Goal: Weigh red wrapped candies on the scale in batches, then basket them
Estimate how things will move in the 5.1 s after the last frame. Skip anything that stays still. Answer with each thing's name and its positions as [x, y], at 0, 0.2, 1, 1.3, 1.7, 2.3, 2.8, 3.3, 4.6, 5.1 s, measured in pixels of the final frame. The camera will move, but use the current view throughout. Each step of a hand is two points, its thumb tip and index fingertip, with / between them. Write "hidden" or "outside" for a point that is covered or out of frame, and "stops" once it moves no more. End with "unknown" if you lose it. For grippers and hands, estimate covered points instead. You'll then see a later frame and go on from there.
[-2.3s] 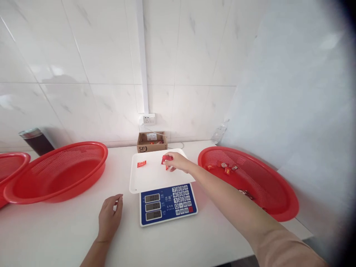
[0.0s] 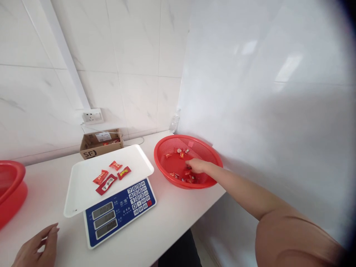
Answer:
dark red packet with white logo: hidden [187, 158] [181, 154] [127, 168] [114, 164] [126, 167] stops
right hand: [192, 173]/[187, 170] [191, 164]/[184, 162] [177, 163]/[177, 161] [123, 179]/[124, 176] [108, 175]/[113, 169] [110, 166]/[112, 162] [106, 164]/[108, 163] [151, 172]/[150, 168] [186, 175]/[182, 170] [180, 170]/[179, 169]

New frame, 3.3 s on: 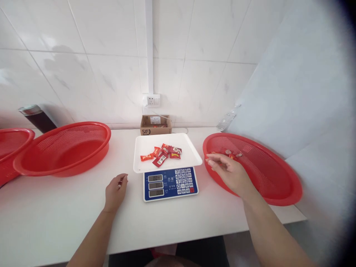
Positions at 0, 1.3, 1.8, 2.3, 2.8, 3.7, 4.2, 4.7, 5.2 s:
red plastic basket: [64, 149] [64, 149] [64, 149] [64, 149] [64, 149] [64, 149] [64, 149] [64, 149] [72, 156]
small red and white candy: hidden hidden [228, 163] [224, 149] [176, 143] [167, 162] stops
right hand: [210, 161]/[206, 157] [238, 178]/[234, 172] [231, 170]/[231, 169] [220, 154]/[224, 150] [170, 149]/[176, 144] [240, 176]/[241, 172] [237, 176]/[236, 168] [207, 185]/[206, 183] [206, 185]/[204, 183]

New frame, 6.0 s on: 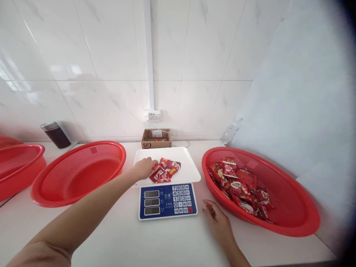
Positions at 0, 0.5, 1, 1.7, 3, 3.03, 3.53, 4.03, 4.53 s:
long dark red candy packet: [156, 175] [156, 175] [161, 175] hidden [79, 177] stops
red candy with yellow lettering: [173, 171] [173, 171] [173, 171] [173, 171] [165, 167] [165, 167] [109, 157] [82, 173] [82, 173]
small red and white candy: [165, 177] [165, 177] [167, 175] hidden [99, 168] stops
left hand: [151, 170]/[158, 164] [121, 156]/[121, 156] [168, 179]/[168, 173] [115, 161]/[115, 156] [163, 171]/[165, 167] [163, 171]/[165, 167] [114, 158]/[113, 156] [174, 165]/[172, 158] [170, 166]/[177, 164]

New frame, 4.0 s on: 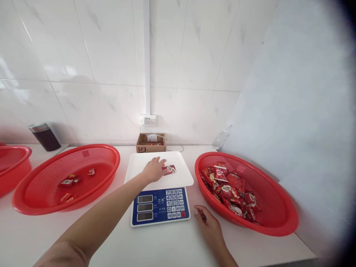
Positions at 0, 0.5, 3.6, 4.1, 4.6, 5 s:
left hand: [168, 170]/[166, 162] [164, 170]/[171, 168] unknown
right hand: [196, 211]/[194, 209] [196, 211]/[194, 209] [221, 186]/[216, 176] [213, 199]/[213, 189] [215, 202]/[209, 194] [227, 182]/[222, 173]

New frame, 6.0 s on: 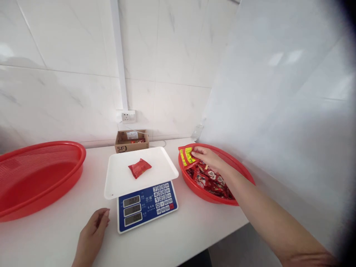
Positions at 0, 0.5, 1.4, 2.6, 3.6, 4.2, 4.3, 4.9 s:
red and yellow snack packet: [187, 156] [155, 157] [196, 156] [208, 166] stops
square red packet with white lettering: hidden hidden hidden hidden [161, 166] [155, 174] stops
right hand: [190, 154]/[189, 154] [155, 154]/[157, 154] [198, 152]/[197, 154] unknown

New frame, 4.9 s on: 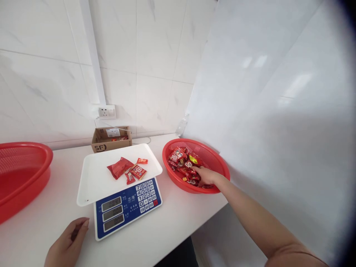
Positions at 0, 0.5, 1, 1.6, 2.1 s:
red packet with white label: hidden hidden [188, 155] [155, 189] [165, 200]
right hand: [201, 187]/[190, 167] [196, 169]/[190, 165] [188, 157]/[188, 158] [147, 177]/[143, 170] [167, 202]/[165, 189]

